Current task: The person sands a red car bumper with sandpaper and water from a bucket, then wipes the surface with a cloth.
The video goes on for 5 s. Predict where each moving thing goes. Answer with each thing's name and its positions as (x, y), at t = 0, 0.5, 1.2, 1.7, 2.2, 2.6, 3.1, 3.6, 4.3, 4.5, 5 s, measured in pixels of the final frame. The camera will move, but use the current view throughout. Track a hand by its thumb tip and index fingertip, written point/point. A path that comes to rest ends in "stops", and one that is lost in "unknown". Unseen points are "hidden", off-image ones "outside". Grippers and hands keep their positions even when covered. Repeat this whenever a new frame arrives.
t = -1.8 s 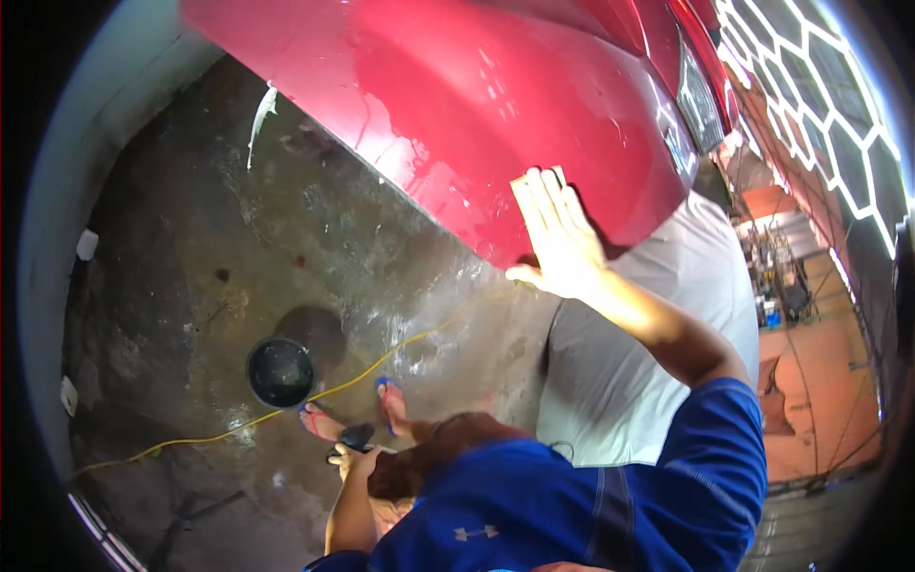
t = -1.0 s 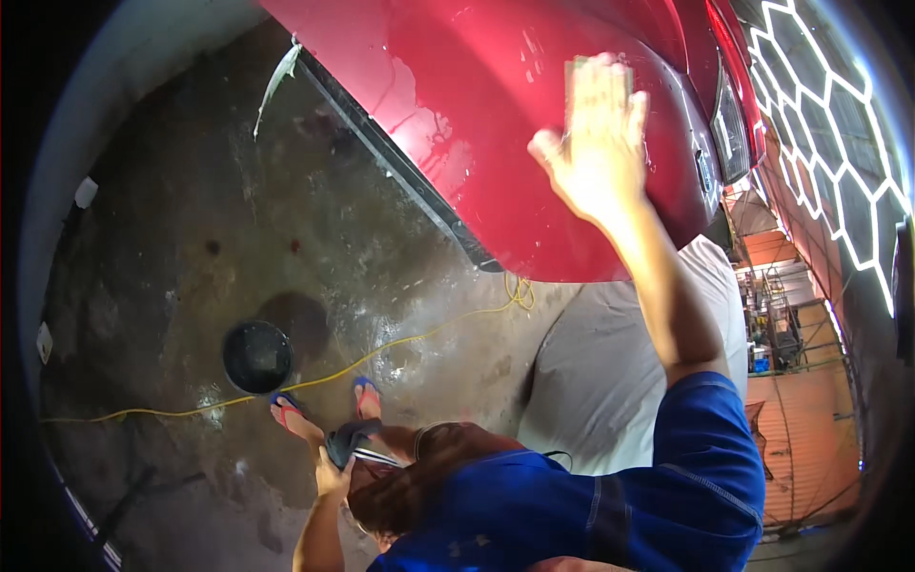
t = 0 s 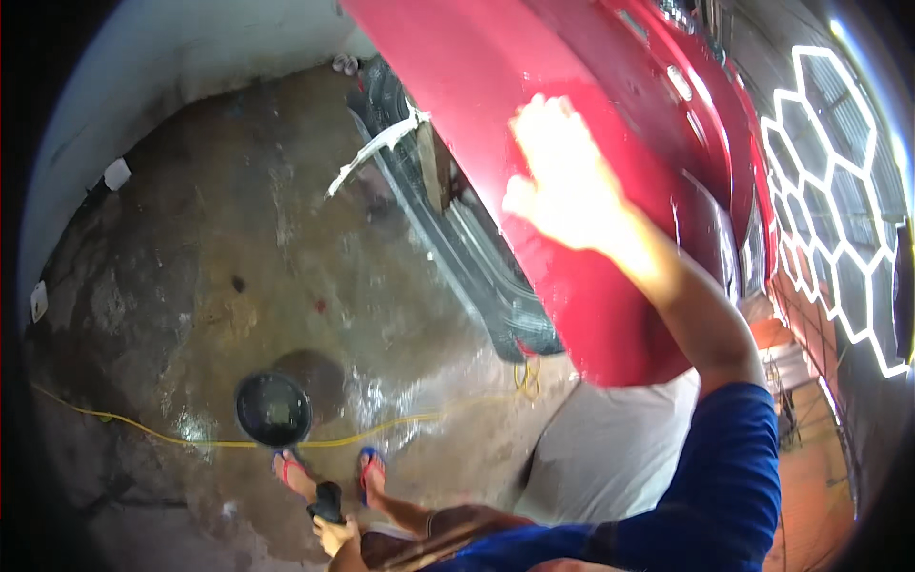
sandpaper block: (538, 132) (572, 92) (548, 85) (578, 126) (553, 226) (630, 147) (621, 248) (558, 139) (533, 165) (628, 307) (661, 313)
dark gray cloth: (327, 502) (330, 496) (332, 498) (335, 504) (319, 504) (332, 498) (329, 499) (333, 512) (345, 515) (342, 502) (332, 492)
left hand: (348, 521)/(311, 517) (351, 516)/(314, 511) (356, 516)/(321, 513) (354, 521)/(324, 518) (345, 519)/(310, 514) (351, 515)/(317, 509) (348, 514)/(314, 509) (359, 522)/(324, 517) (366, 522)/(332, 520) (365, 519)/(335, 521) (351, 514)/(321, 513)
right hand: (525, 173)/(540, 105) (522, 160)/(542, 91) (518, 169)/(535, 94) (553, 187)/(565, 113) (535, 253)/(558, 172) (592, 227)/(614, 160) (598, 286)/(624, 215) (548, 212)/(564, 136) (540, 247)/(549, 167) (595, 335)/(615, 267) (624, 356)/(643, 287)

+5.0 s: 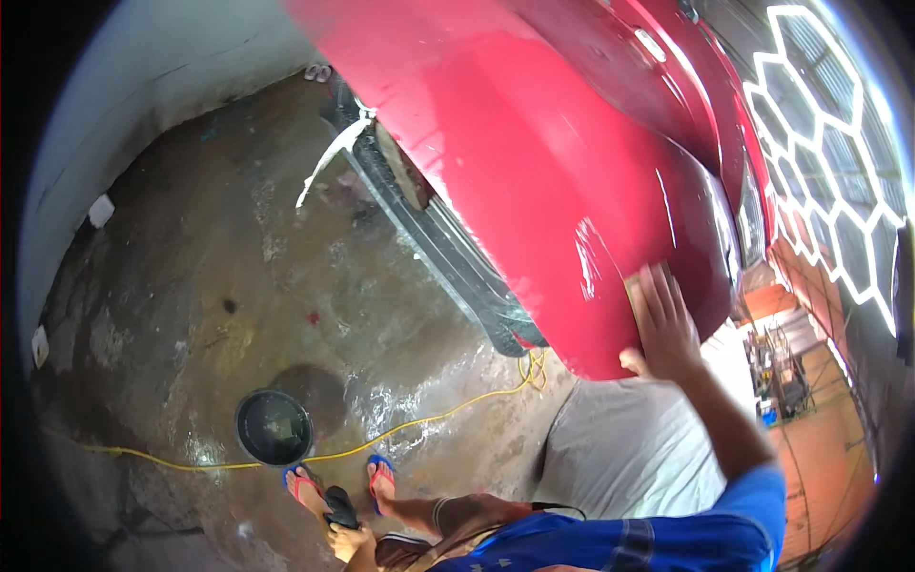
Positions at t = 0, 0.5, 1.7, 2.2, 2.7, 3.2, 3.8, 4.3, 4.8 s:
sandpaper block: (645, 290) (644, 226) (296, 411) hidden hidden hidden hidden hidden hidden
dark gray cloth: (340, 508) (342, 506) (252, 556) outside (159, 482) (573, 278) (681, 229) (648, 228) (345, 58)
left hand: (362, 528)/(332, 530) (358, 525)/(332, 522) outside outside (180, 481)/(158, 480) (600, 367)/(565, 328) (696, 282)/(692, 263) (674, 266)/(645, 234) (384, 64)/(347, 56)
right hand: (610, 342)/(620, 265) (619, 295)/(637, 215) (299, 422)/(307, 404) (453, 446)/(453, 450) (493, 532)/(489, 537) (454, 480)/(450, 472) (473, 552)/(468, 554) (475, 484)/(471, 483) (452, 525)/(448, 529)

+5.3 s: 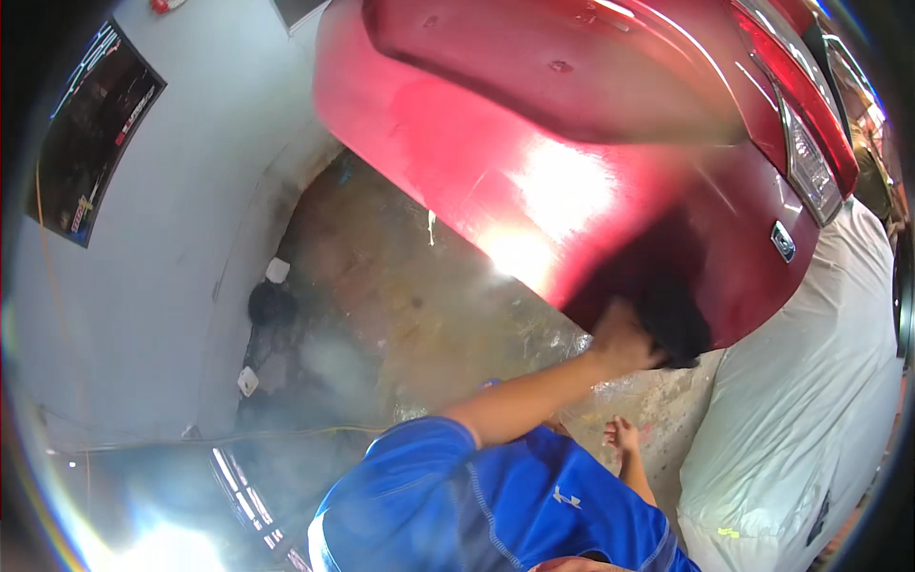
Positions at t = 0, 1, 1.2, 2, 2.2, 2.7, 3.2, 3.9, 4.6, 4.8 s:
dark gray cloth: (669, 317) (710, 170) (720, 180) (776, 145) (784, 158) (604, 275) (750, 239) (610, 169) (638, 182) (527, 197)
left hand: (661, 352)/(656, 315) (743, 194)/(718, 161) (748, 154)/(721, 116) (823, 173)/(820, 140) (792, 195)/(809, 134) (620, 313)/(628, 273) (775, 278)/(772, 227) (659, 208)/(646, 170) (675, 158)/(627, 137) (555, 217)/(519, 200)
right hand: (612, 420)/(608, 421) (604, 423)/(600, 423) (599, 437)/(594, 437) (619, 407)/(614, 408) (627, 400)/(622, 400) (573, 483)/(575, 482) (628, 417)/(624, 418) (631, 430)/(627, 432) (619, 433)/(616, 435) (618, 449)/(614, 452)

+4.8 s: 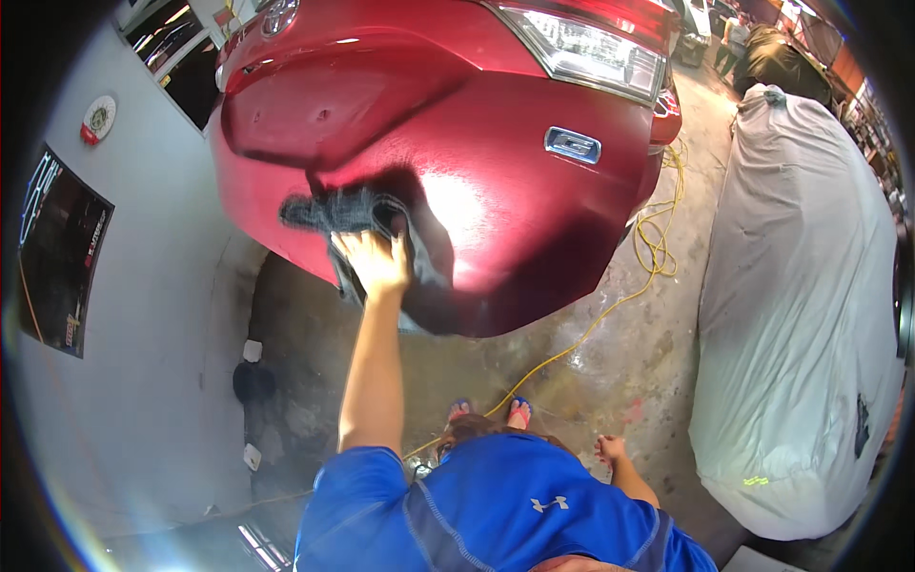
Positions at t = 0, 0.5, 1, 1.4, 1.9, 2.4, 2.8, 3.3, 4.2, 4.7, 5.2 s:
dark gray cloth: (369, 226) (535, 258) (345, 260) (483, 348) (405, 363) (557, 340) (495, 165) (348, 426) (433, 451) (428, 433) (405, 400)
left hand: (396, 234)/(367, 231) (573, 292)/(563, 235) (388, 273)/(392, 245) (430, 347)/(450, 321) (367, 306)/(362, 326) (410, 364)/(411, 364) (373, 382)/(374, 375) (356, 434)/(336, 406) (415, 485)/(410, 449) (434, 463)/(441, 437) (351, 422)/(375, 386)
right hand: (596, 435)/(594, 439) (603, 423)/(604, 427) (547, 393)/(546, 386) (536, 395)/(531, 376) (426, 411)/(435, 386) (540, 374)/(555, 305) (447, 188)/(475, 160) (347, 432)/(340, 413) (454, 454)/(441, 434) (455, 441)/(394, 429) (448, 408)/(415, 354)

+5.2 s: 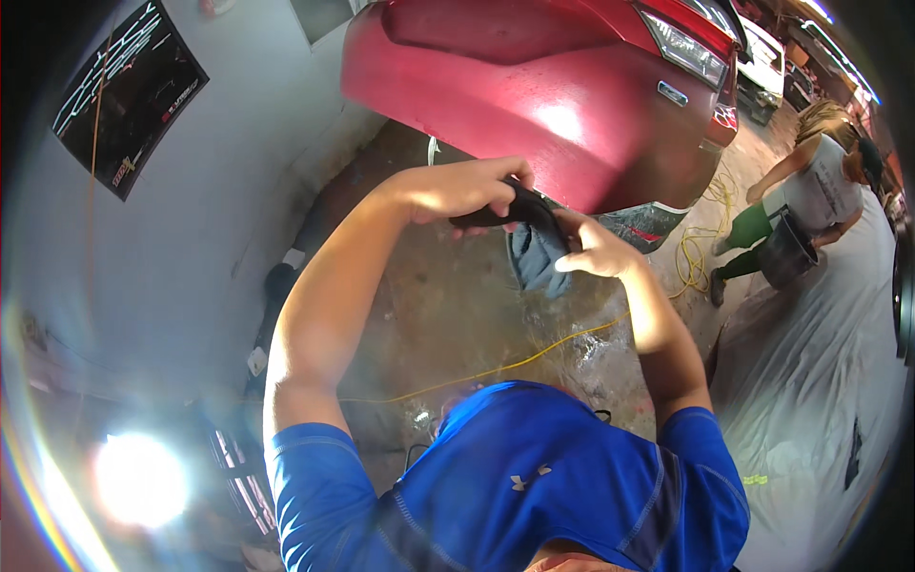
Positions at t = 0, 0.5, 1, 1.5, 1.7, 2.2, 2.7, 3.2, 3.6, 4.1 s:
dark gray cloth: (532, 236) (510, 229) (515, 264) (525, 288) (559, 274) (538, 308) (570, 288) (564, 311) (571, 301) (618, 300)
left hand: (506, 213)/(527, 200) (456, 274)/(477, 224) (514, 317)/(537, 304) (519, 289)/(529, 278) (541, 267)/(546, 299) (516, 307)/(524, 295) (563, 293)/(564, 280) (552, 330)/(549, 317) (571, 278)/(571, 278) (628, 251)/(617, 259)
right hand: (554, 267)/(534, 219) (522, 233)/(528, 195) (530, 245)/(511, 197) (551, 300)/(556, 275) (549, 303)/(578, 266) (534, 333)/(540, 329) (569, 317)/(590, 283) (578, 330)/(581, 323) (559, 328)/(563, 324) (601, 335)/(602, 323)

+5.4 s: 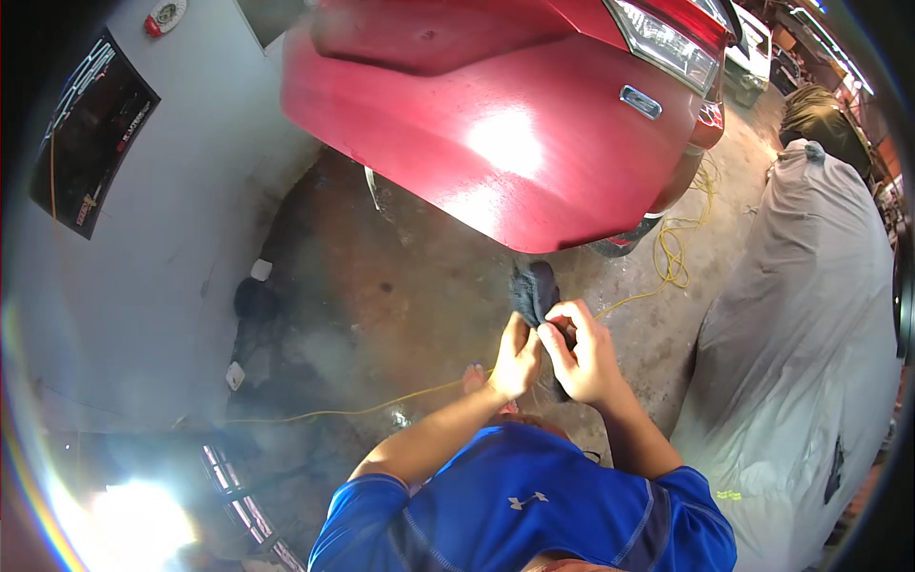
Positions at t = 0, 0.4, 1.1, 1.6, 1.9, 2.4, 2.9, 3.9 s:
dark gray cloth: (538, 303) (488, 184) (445, 122) (534, 227) (693, 286) (581, 165) (520, 199) (523, 320)
left hand: (544, 324)/(548, 315) (561, 188)/(558, 165) (497, 136)/(478, 100) (561, 264)/(573, 218) (564, 329)/(574, 302) (526, 370)/(526, 352) (493, 354)/(491, 334) (525, 346)/(525, 328)
right hand: (549, 328)/(554, 318) (561, 300)/(574, 266) (584, 318)/(591, 303) (590, 270)/(579, 262) (683, 235)/(669, 210) (545, 150)/(541, 91) (502, 211)/(477, 165) (608, 329)/(588, 315)

